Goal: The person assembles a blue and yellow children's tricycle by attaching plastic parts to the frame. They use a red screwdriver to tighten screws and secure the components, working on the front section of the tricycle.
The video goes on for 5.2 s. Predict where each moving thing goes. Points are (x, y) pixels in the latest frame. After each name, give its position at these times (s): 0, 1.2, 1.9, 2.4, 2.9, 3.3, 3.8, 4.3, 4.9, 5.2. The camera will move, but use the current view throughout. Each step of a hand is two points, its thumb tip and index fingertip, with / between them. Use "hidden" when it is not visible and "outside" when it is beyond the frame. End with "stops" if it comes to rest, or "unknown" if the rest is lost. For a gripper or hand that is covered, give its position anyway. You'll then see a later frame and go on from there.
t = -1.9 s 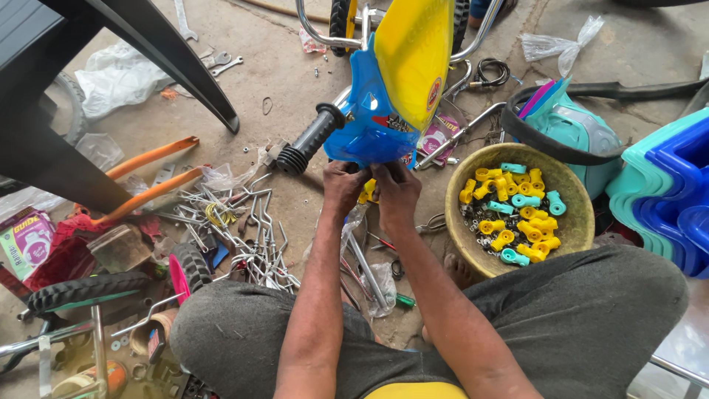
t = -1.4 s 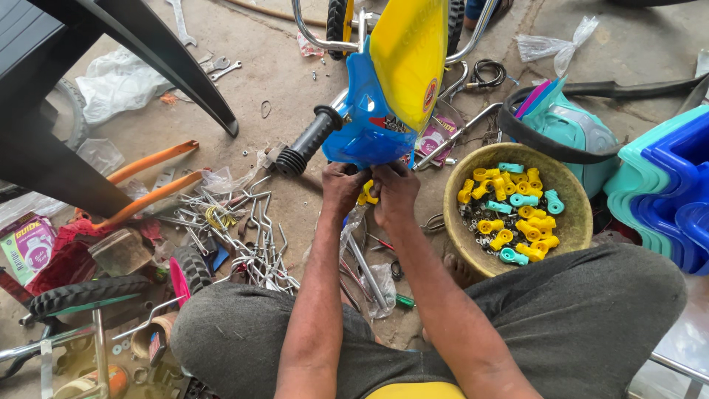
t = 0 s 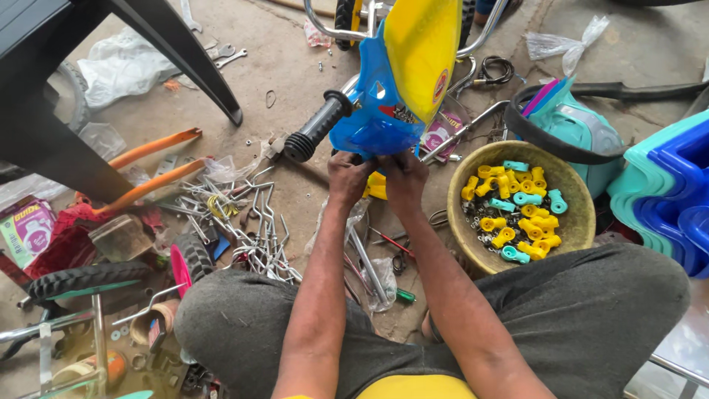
blue and yellow children's tricycle: (393, 80) (396, 85) (406, 89) (406, 89) (408, 88) (407, 89) (402, 85) (393, 93) stops
left hand: (376, 159)/(372, 152) (378, 165)/(376, 164) (387, 164)/(385, 166) (389, 164)/(386, 164) (390, 162)/(387, 162) (388, 164)/(385, 163) (387, 164)/(381, 155) (385, 217)/(394, 199) (399, 198)/(402, 189) (404, 200)/(410, 192)
right hand: (382, 152)/(382, 150) (384, 161)/(382, 160) (392, 163)/(393, 162) (393, 164)/(392, 167) (397, 162)/(393, 169) (389, 169)/(391, 169) (391, 173)/(395, 176) (445, 203)/(425, 208) (435, 215)/(431, 209) (430, 218)/(432, 210)

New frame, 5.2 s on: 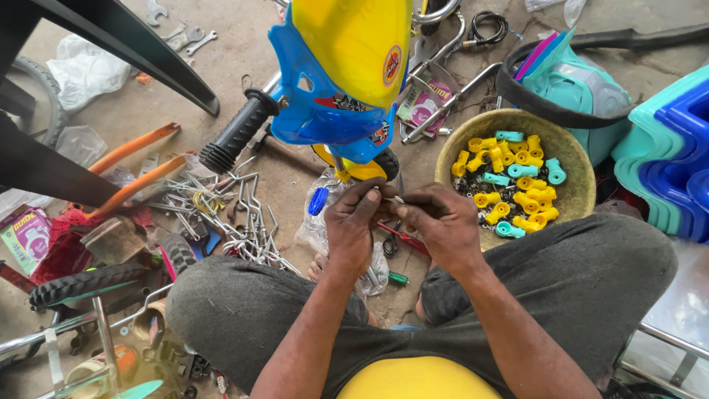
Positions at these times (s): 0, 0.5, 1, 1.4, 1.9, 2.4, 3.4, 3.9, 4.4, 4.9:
small metal bolt: (395, 199) hidden hidden hidden hidden hidden (473, 179) (454, 181) (429, 186) (417, 184)
left hand: (374, 192)/(382, 182) (391, 198)/(396, 188) (454, 193)/(457, 194) (450, 201)/(447, 200) (450, 201)/(447, 201) (444, 199)/(440, 198) (454, 180)/(455, 174) (443, 182)/(443, 174) (420, 187)/(418, 181) (407, 187)/(401, 180)
right hand: (401, 211)/(403, 201) (472, 180)/(480, 173) (523, 198)/(526, 196) (521, 192)/(529, 188) (490, 216)/(484, 208) (475, 197)/(476, 194) (481, 184)/(483, 175) (461, 187)/(466, 178) (436, 191)/(443, 185) (454, 174)/(432, 176)

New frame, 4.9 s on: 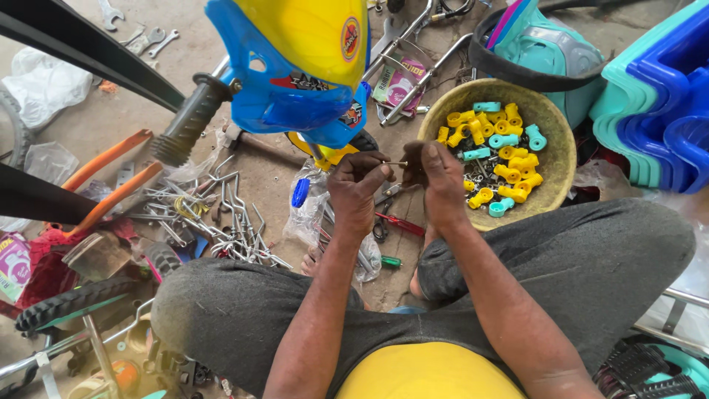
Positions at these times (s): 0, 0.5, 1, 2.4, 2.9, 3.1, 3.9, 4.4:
blue and yellow children's tricycle: (304, 59) (304, 59) (304, 59) (304, 59) (304, 59) (304, 59) (305, 54) (321, 2)
left hand: (385, 167)/(378, 160) (390, 174)/(382, 167) (388, 167)/(375, 152) (348, 164)/(355, 175) (345, 164)/(348, 174) (338, 167)/(341, 162) (319, 122)/(310, 116) (318, 81)/(312, 79)
right hand: (431, 148)/(409, 153) (407, 154)/(398, 152) (406, 165)/(407, 152) (358, 192)/(359, 186) (359, 188)/(357, 180) (368, 168)/(364, 157) (365, 146)/(361, 137) (346, 91)/(351, 79)

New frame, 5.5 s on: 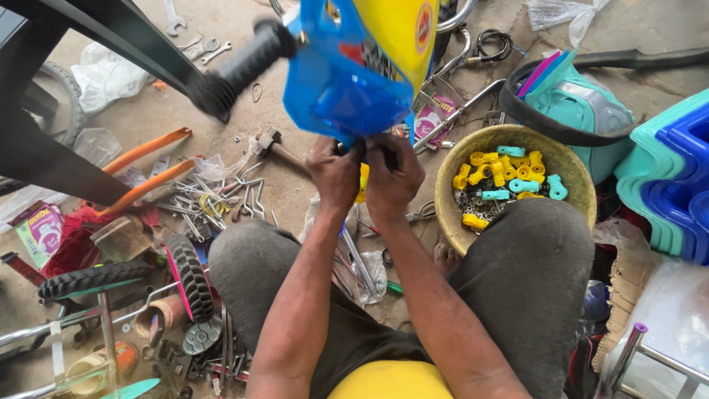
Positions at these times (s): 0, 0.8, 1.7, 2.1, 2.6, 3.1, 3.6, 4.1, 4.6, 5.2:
blue and yellow children's tricycle: (363, 61) (373, 98) (376, 93) (381, 96) (377, 93) (376, 95) (374, 95) (371, 94) (371, 95) (346, 105)
red screwdriver: (372, 228) (372, 228) (372, 228) (372, 228) (372, 228) (372, 228) (372, 228) (372, 228) (372, 228) (395, 249)
left hand: (360, 136)/(354, 137) (348, 161)/(352, 169) (340, 144)/(354, 144) (343, 142)/(356, 137) (351, 154)/(357, 149) (370, 162)/(365, 158) (372, 153)/(366, 157) (369, 154)/(363, 161) (370, 153)/(365, 157) (345, 150)/(339, 147)
right hand: (374, 144)/(376, 137) (378, 162)/(379, 154) (380, 155)/(376, 156) (381, 163)/(377, 163) (382, 156)/(375, 159) (382, 157)/(380, 153) (382, 164)/(385, 160) (379, 157)/(381, 156) (379, 160)/(380, 154) (395, 248)/(408, 243)

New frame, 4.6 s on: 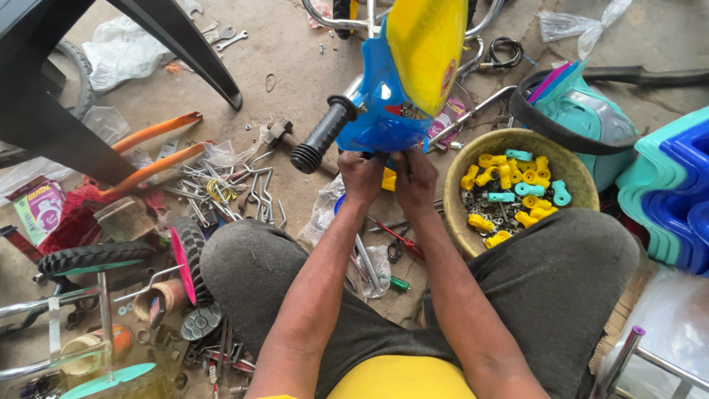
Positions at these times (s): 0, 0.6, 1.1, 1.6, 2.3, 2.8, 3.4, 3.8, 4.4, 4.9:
blue and yellow children's tricycle: (398, 84) (370, 93) (375, 83) stops
red screwdriver: (403, 241) (404, 242) (451, 214) (432, 206) (430, 204) (435, 200) stops
left hand: (388, 145)/(382, 148) (361, 141)/(355, 138) (378, 133)/(361, 127) stops
right hand: (396, 151)/(397, 146) (400, 243)/(412, 240) (457, 235)/(466, 211) (440, 228)/(447, 203) (439, 226)/(447, 201) (448, 212)/(462, 197) (449, 211)/(445, 202) (445, 207)/(460, 189) (444, 217)/(442, 200) (442, 205)/(450, 190)

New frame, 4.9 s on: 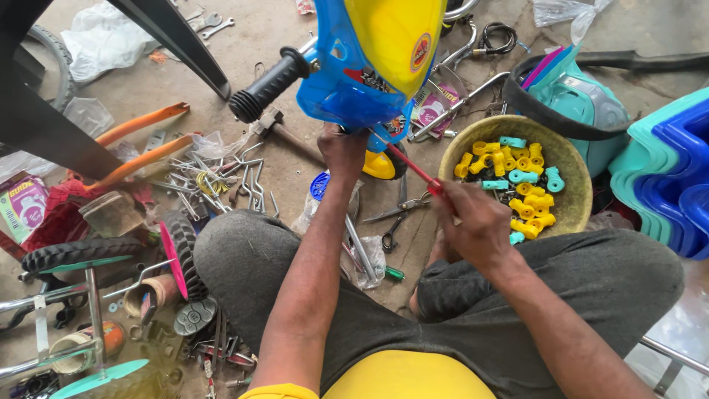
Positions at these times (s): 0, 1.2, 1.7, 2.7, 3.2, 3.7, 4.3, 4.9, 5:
blue and yellow children's tricycle: (369, 64) (380, 62) (397, 64) (475, 9) (489, 36) (487, 34) (466, 36) (444, 27) (440, 27)
red screwdriver: (433, 186) (411, 210) (403, 228) stops
left hand: (369, 119)/(354, 113) (374, 129)/(368, 123) (361, 140)/(365, 143) (459, 84)/(463, 76) (485, 84)/(481, 65) (483, 82)/(483, 64) (444, 77)/(449, 63) (419, 86)/(426, 77) (413, 86)/(421, 80)
right hand: (437, 192)/(445, 176) (406, 233)/(412, 222) (389, 139)/(386, 138) (497, 58)/(488, 60) (524, 63)/(514, 62) (517, 66)/(506, 72) (480, 73)/(480, 68) (455, 85)/(454, 79) (445, 90)/(445, 81)

